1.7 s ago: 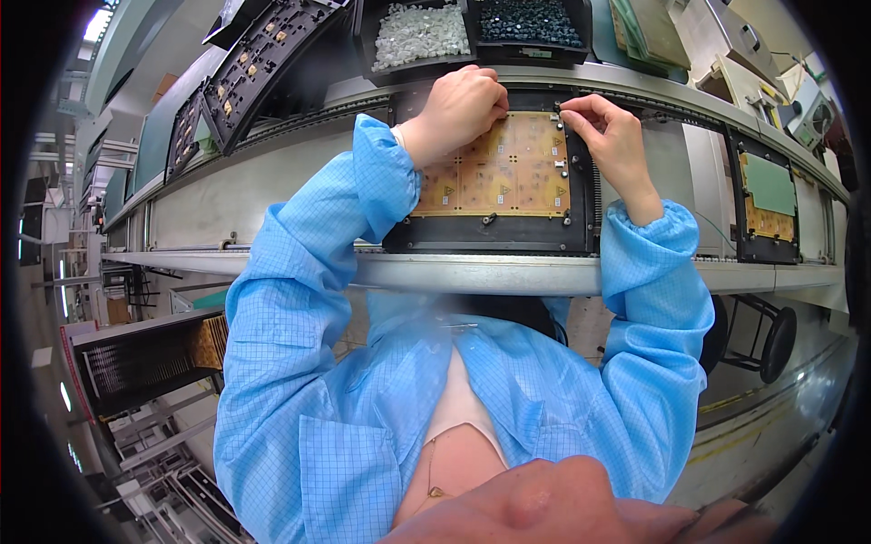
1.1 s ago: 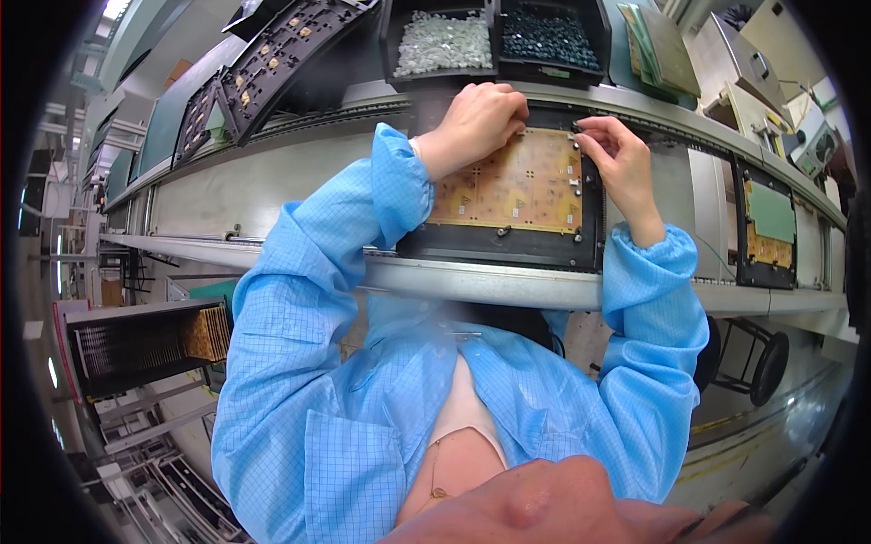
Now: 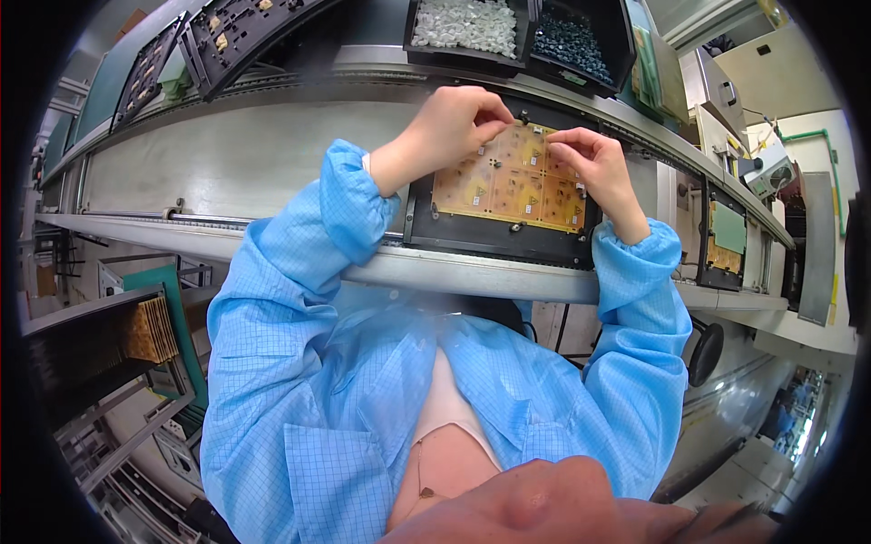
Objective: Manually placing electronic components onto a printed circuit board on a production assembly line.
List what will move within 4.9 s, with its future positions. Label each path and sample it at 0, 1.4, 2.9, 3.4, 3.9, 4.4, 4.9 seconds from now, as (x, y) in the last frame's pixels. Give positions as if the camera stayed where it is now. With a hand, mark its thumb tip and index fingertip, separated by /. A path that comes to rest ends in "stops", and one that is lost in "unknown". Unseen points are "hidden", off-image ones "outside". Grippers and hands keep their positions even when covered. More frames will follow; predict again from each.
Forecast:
small white connector: (517, 122) (532, 157) hidden (519, 119) (559, 175) (562, 177) (565, 179)
small dark capacitor: (547, 140) (546, 159) (549, 132) (570, 147) stops
small dark capacitor: hidden hidden hidden hidden (565, 52) (584, 124) (583, 140)
left hand: (504, 122)/(506, 115) (531, 160)/(532, 154) (508, 110)/(512, 104) (514, 128)/(513, 124) (533, 166)/(534, 162) (533, 169)/(531, 165) (539, 171)/(534, 167)
right hand: (555, 146)/(548, 140) (557, 164)/(551, 152) (568, 140)/(568, 134) (576, 64)/(580, 62) (573, 56)/(568, 49) (592, 130)/(586, 117) (590, 149)/(584, 136)

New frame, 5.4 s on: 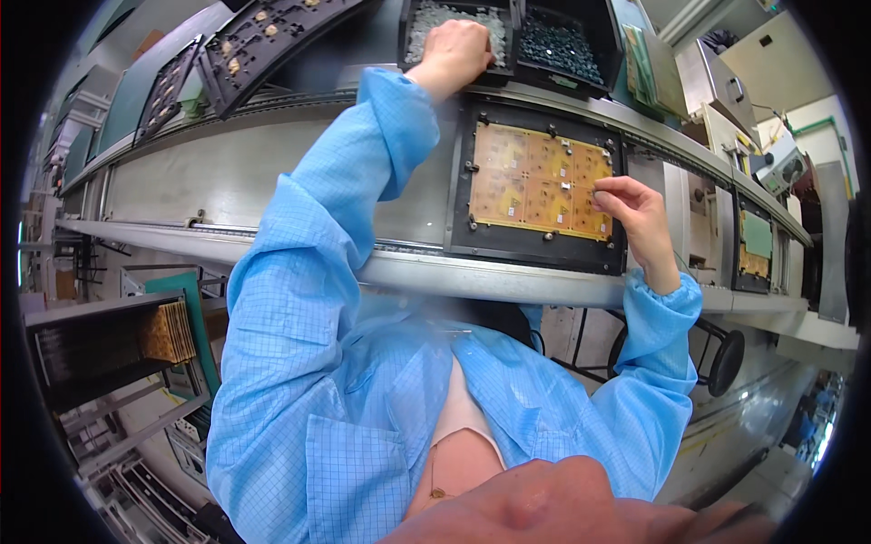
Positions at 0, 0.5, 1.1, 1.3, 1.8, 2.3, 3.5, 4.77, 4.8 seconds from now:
small white connector: hidden hidden hidden hidden (486, 66) (504, 126) (511, 151) (478, 135) (479, 134)
small dark capacitor: (595, 192) (575, 193) (576, 192) (574, 190) (573, 200) (586, 194) (583, 190) (511, 183) (511, 183)
left hand: (488, 54)/(481, 50) (481, 46)/(475, 42) (488, 27)/(487, 21) (493, 31)/(489, 26) (493, 69)/(489, 64) (510, 131)/(520, 124) (517, 162)/(534, 155) (480, 145)/(483, 140) (480, 146)/(484, 141)
right hand: (600, 196)/(596, 183) (589, 199)/(593, 180) (592, 197)/(596, 184) (592, 198)/(592, 180) (591, 210)/(590, 194) (605, 204)/(607, 195) (611, 204)/(610, 181) (580, 87)/(581, 81) (571, 62)/(571, 56)

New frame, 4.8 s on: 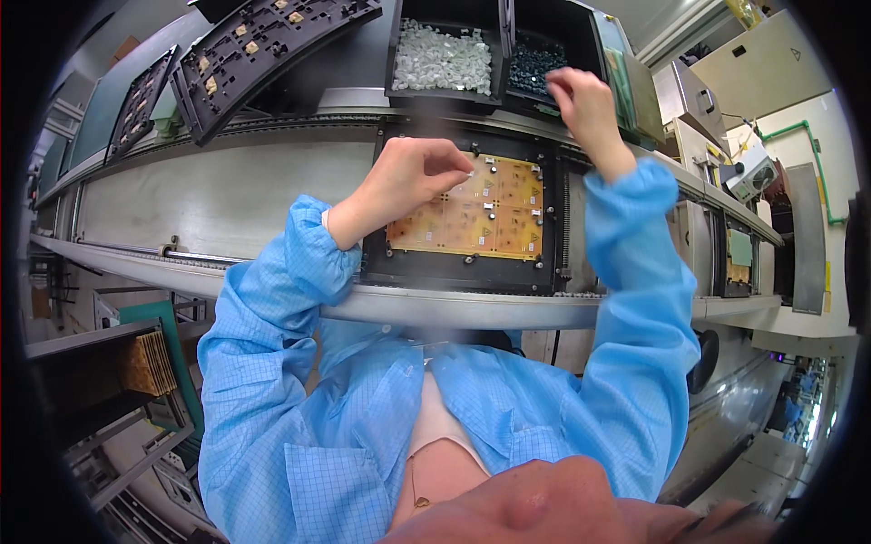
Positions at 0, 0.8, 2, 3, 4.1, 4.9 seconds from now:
small white connector: (471, 173) (446, 148) (475, 153) stops
small dark capacitor: hidden (529, 115) (517, 157) (480, 155) (486, 154) (482, 162)
left hand: (462, 173)/(465, 167) (439, 147)/(437, 143) (449, 130)/(447, 129) (476, 59)/(481, 50) (479, 64)/(472, 60) (454, 147)/(460, 149)
right hand: (551, 84)/(551, 78) (533, 121)/(530, 112) (522, 160)/(515, 150) (500, 153)/(502, 148) (499, 154)/(510, 148) (545, 60)/(546, 55)

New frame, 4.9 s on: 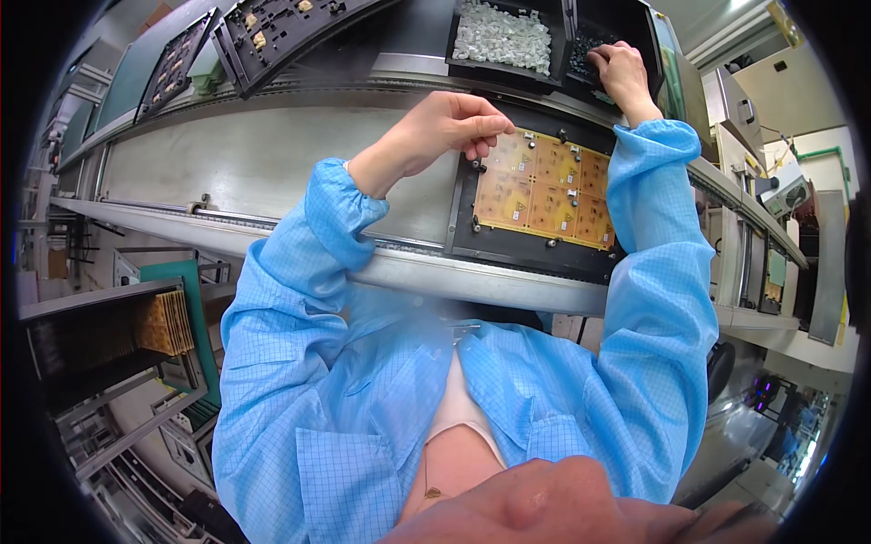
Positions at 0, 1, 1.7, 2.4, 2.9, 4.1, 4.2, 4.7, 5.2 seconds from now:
small white connector: (513, 131) (531, 167) hidden hidden hidden (549, 186) stops
small dark capacitor: hidden (504, 160) (531, 145) (531, 143) (553, 151) (561, 195) stops
left hand: (504, 127)/(509, 130) (526, 160)/(528, 159) (493, 165)/(512, 158) (502, 173)/(501, 168) (513, 176)/(508, 172) (507, 165)/(507, 160) stops
right hand: (594, 52)/(595, 48) (527, 172)/(523, 161) (565, 163)/(549, 150) (565, 164)/(552, 148) (570, 167)/(562, 145) (564, 197)/(562, 191) (563, 196)/(563, 191) stops

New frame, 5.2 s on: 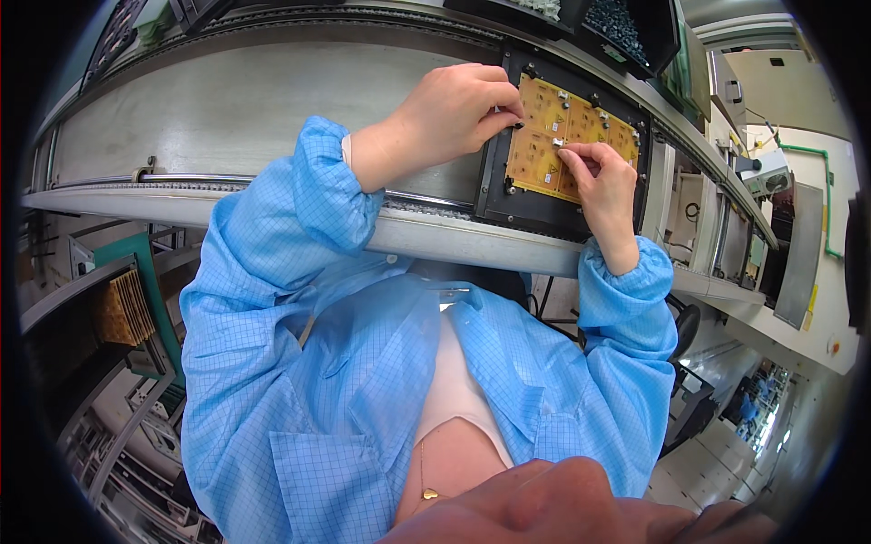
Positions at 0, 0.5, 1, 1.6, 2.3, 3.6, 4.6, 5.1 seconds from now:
green cover plate: hidden hidden hidden hidden hidden (551, 121) (508, 111) (540, 118)
small dark capacitor: (559, 150) (444, 120) (444, 120) (444, 120) (444, 120) hidden hidden hidden
left hand: (512, 116)/(513, 113) (482, 163)/(489, 160) (371, 142)/(389, 143) outside unknown
right hand: (567, 153)/(570, 150) (568, 155)/(573, 155) (630, 152)/(617, 151) (624, 131)/(606, 134) (616, 125)/(597, 131) (601, 136)/(586, 141) (548, 161)/(567, 132) (553, 153)/(558, 140)

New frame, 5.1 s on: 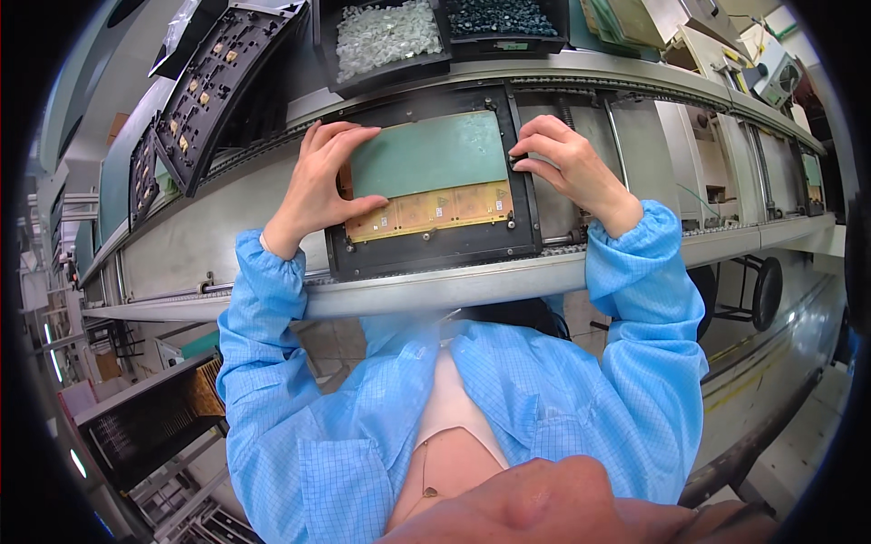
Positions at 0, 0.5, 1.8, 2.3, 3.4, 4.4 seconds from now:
green cover plate: (427, 155) (421, 154) (665, 162) stops
black carrier with tan pads: hidden hidden (246, 62) (244, 141) (488, 124) (415, 187)
left hand: (378, 198)/(377, 132) (384, 200)/(377, 132) (198, 125)/(200, 136) (161, 229)/(164, 212) (341, 163)/(318, 150) (251, 380)/(237, 376)
right hand: (521, 167)/(519, 152) (522, 159)/(524, 146) (589, 216)/(603, 213) (474, 154)/(463, 139) (584, 108)/(575, 103) (425, 183)/(409, 173)

